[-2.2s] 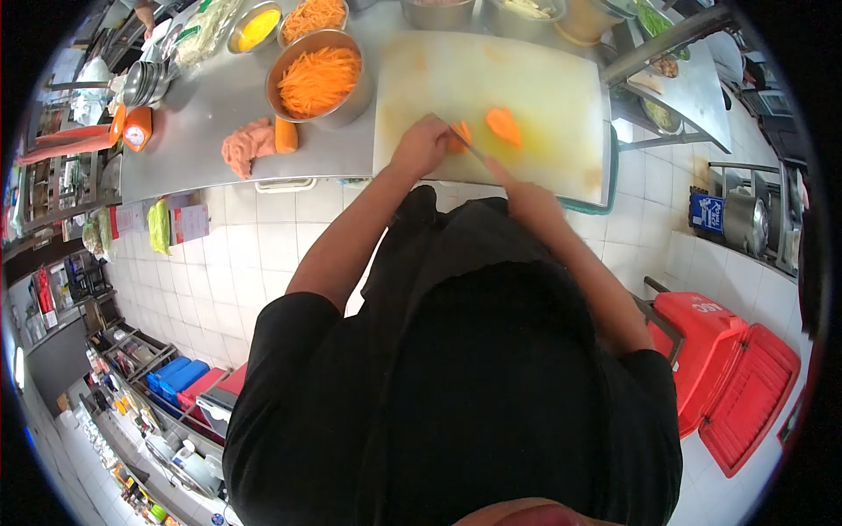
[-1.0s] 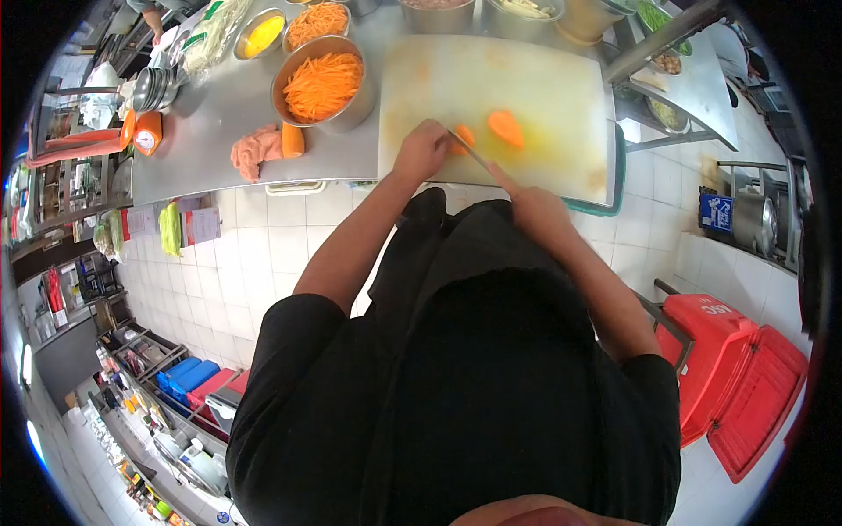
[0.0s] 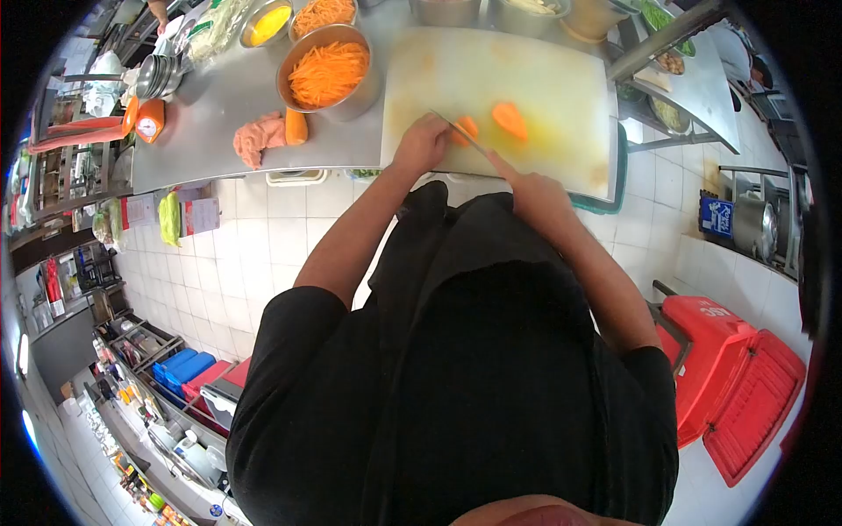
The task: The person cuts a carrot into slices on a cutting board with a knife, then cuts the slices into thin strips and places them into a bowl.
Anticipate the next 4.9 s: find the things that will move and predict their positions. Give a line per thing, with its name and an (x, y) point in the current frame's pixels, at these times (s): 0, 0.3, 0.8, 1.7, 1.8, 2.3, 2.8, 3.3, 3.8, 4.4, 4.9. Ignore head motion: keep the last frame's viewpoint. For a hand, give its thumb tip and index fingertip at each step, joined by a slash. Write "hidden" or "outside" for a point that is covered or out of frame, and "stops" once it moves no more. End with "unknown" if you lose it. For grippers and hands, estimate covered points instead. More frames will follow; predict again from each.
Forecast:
chef's knife with black handle: (480, 150) (473, 142) (477, 146) (465, 49) (448, 42) (378, 51) (702, 164) hidden (766, 227) (499, 135) (475, 151)
left hand: (445, 133)/(449, 128) (446, 134)/(450, 128) (444, 135)/(449, 131) (430, 125)/(426, 103) (416, 115)/(405, 84) (327, 87)/(317, 50) (326, 80)/(316, 56) (361, 54)/(360, 36) (426, 122)/(423, 109) (443, 140)/(440, 130) (443, 138)/(443, 135)
right hand: (521, 190)/(491, 148) (512, 187)/(490, 148) (523, 191)/(492, 150) (528, 116)/(503, 66) (498, 83)/(467, 31) (427, 57)/(384, 7) (684, 200)/(699, 172) unknown

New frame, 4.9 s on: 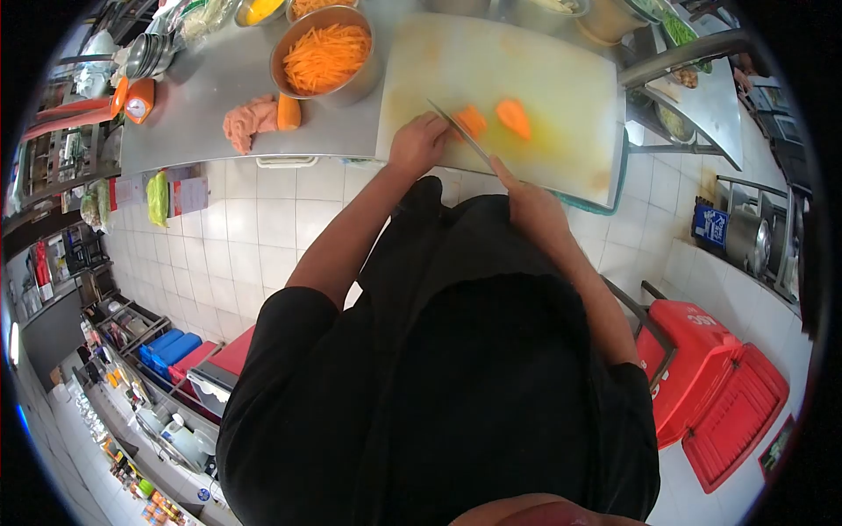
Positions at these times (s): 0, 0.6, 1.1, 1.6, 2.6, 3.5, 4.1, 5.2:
chef's knife with black handle: (478, 150) (477, 142) (476, 147) (481, 153) (419, 63) (500, 178) (468, 159) (483, 95)
left hand: (444, 133)/(444, 130) (445, 130)/(447, 129) (445, 131)/(445, 130) (448, 131)/(448, 130) (355, 70)/(363, 39) (446, 131)/(471, 106) (460, 122)/(478, 106) (320, 74)/(314, 53)
right hand: (518, 201)/(497, 154) (513, 189)/(494, 149) (514, 196)/(493, 151) (504, 186)/(491, 144) (470, 91)/(453, 45) (518, 228)/(523, 204) (471, 194)/(474, 172) (500, 132)/(496, 91)

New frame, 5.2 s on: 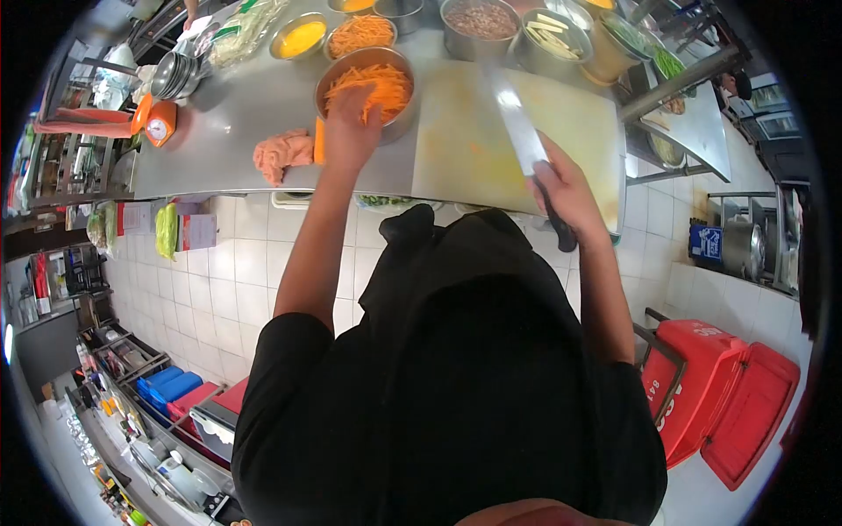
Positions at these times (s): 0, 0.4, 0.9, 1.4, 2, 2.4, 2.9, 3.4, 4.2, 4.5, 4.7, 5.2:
chef's knife with black handle: (522, 135) (584, 203) (592, 216) (594, 205) (594, 219) (594, 219) (590, 206) (565, 193) (570, 172) (570, 149) (577, 160) (577, 160)
oval carrot piece: hidden hidden hidden hidden hidden hidden (500, 162) (463, 155) stops
left hand: (375, 108)/(372, 87) (473, 153)/(478, 146) (444, 113)/(442, 110) (479, 120)/(481, 104) (537, 158)/(549, 152) (534, 160)/(543, 153) (497, 164)/(494, 154) (456, 148)/(456, 137) (517, 177)/(519, 171) (517, 176)/(517, 174) (521, 177)/(529, 173) (520, 178)/(525, 173)
right hand: (538, 167)/(532, 132) (591, 240)/(593, 213) (597, 252)/(601, 228) (600, 239)/(602, 213) (596, 255)/(604, 231) (594, 252)/(603, 227) (596, 248)/(606, 220) (578, 238)/(577, 208) (583, 220)/(586, 193) (582, 184)/(587, 173) (650, 177)/(668, 161) unknown

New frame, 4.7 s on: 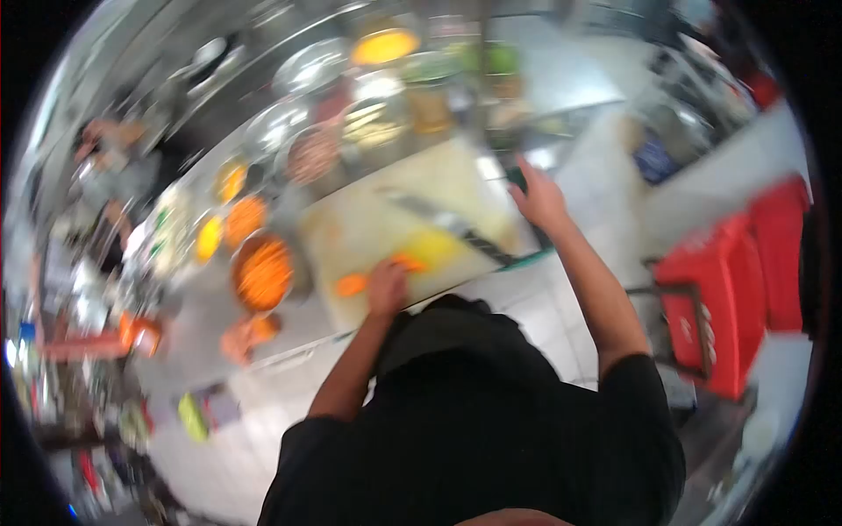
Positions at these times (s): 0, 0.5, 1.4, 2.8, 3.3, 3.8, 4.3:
chef's knife with black handle: (450, 224) (450, 224) (450, 224) (450, 224) (443, 219) (449, 230) (448, 255)

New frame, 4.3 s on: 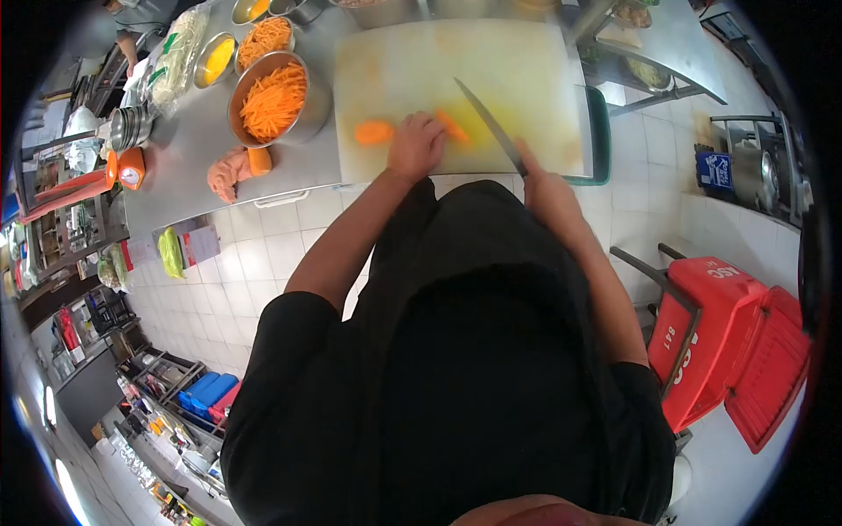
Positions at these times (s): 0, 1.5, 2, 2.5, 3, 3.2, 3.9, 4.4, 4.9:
chef's knife with black handle: (501, 137) (477, 144) (474, 143) (472, 143) (472, 144) (468, 140) stops
right hand: (532, 184)/(522, 145) (516, 200)/(492, 154) (504, 199)/(491, 155) (517, 197)/(489, 154) (517, 197)/(491, 152) (516, 188)/(488, 149) (509, 191)/(482, 151) (514, 189)/(481, 149) (503, 181)/(477, 143)

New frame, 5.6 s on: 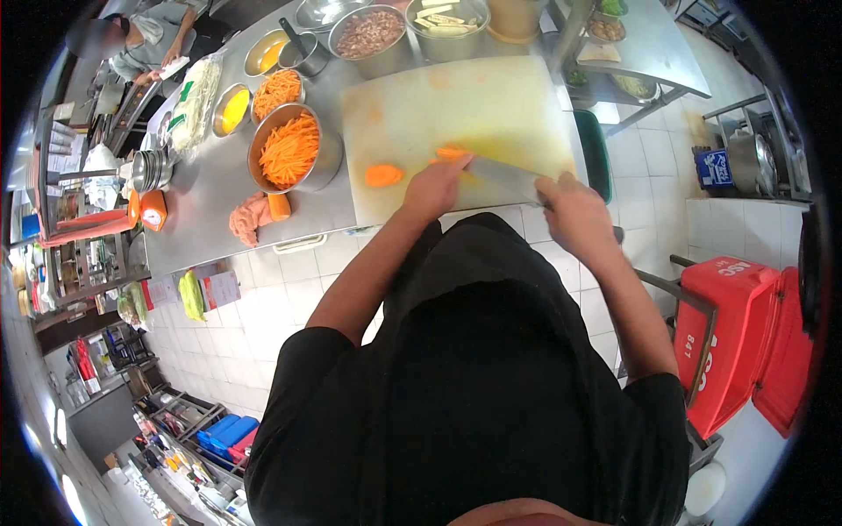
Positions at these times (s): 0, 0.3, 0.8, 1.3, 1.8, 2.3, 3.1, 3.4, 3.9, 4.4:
chef's knife with black handle: (513, 180) (562, 142) (496, 165) (497, 187) (454, 186) (315, 153) (460, 169) (477, 199) (452, 183) (370, 169)
stack of carrot slices: (451, 154) (460, 155) (450, 156) (459, 164) (447, 159) (285, 148) hidden hidden hidden hidden
oval carrot piece: (383, 175) (383, 175) (383, 175) (383, 175) (383, 175) (383, 175) (379, 175) (389, 173) (374, 179) (353, 187)
left hand: (454, 178)/(469, 157) (438, 171)/(445, 145) (429, 174)/(429, 138) (440, 165)/(452, 143) (436, 165)/(446, 147) (279, 153)/(273, 134) (364, 192)/(358, 169) (380, 189)/(377, 167) (410, 170)/(411, 146) (319, 149)/(302, 131)
right hand: (552, 210)/(547, 192) (596, 182)/(587, 160) (532, 195)/(524, 177) (510, 227)/(511, 200) (469, 215)/(469, 186) (337, 170)/(320, 142) (484, 197)/(474, 176) (498, 239)/(497, 209) (475, 213)/(471, 182) (406, 191)/(386, 160)

